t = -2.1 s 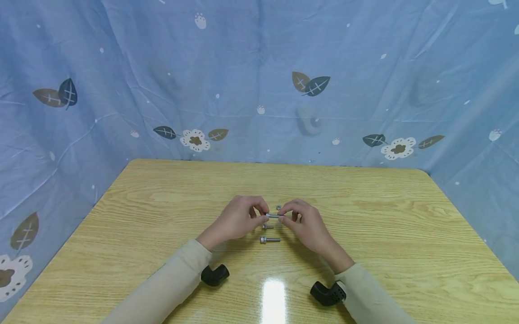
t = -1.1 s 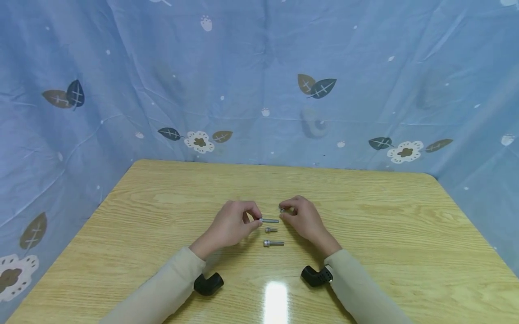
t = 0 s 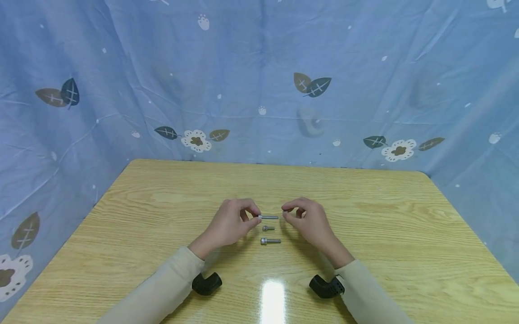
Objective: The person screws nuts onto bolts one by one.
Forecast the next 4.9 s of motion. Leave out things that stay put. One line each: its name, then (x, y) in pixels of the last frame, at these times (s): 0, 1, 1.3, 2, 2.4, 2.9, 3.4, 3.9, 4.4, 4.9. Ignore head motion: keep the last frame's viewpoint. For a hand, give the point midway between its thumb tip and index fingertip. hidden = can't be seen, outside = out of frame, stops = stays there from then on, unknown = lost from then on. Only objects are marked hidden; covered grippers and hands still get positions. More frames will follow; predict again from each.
long silver bolt: (268, 218) (271, 213) (272, 211) (271, 211) (272, 212) (272, 212) (276, 214) (273, 210) stops
right hand: (284, 213) (281, 212) (282, 212) (282, 213) (283, 213) (285, 214) (289, 217) (290, 202) (285, 211) (284, 209)

